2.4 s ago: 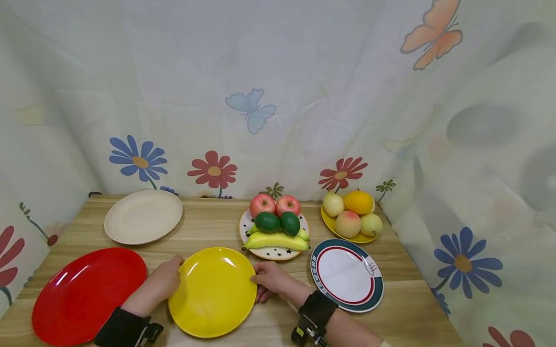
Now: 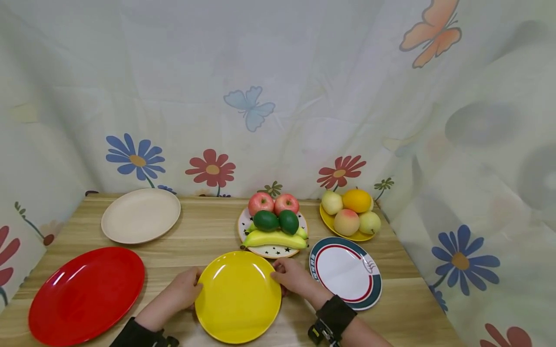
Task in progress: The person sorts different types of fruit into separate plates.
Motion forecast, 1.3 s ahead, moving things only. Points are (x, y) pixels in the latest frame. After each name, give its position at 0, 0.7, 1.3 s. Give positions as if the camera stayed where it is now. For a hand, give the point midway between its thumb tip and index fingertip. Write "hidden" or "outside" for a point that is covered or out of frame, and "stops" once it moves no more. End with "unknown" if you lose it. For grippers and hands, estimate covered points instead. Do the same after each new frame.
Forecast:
left hand: (211, 278) (200, 269) (148, 254)
right hand: (275, 270) (267, 257) (208, 248)

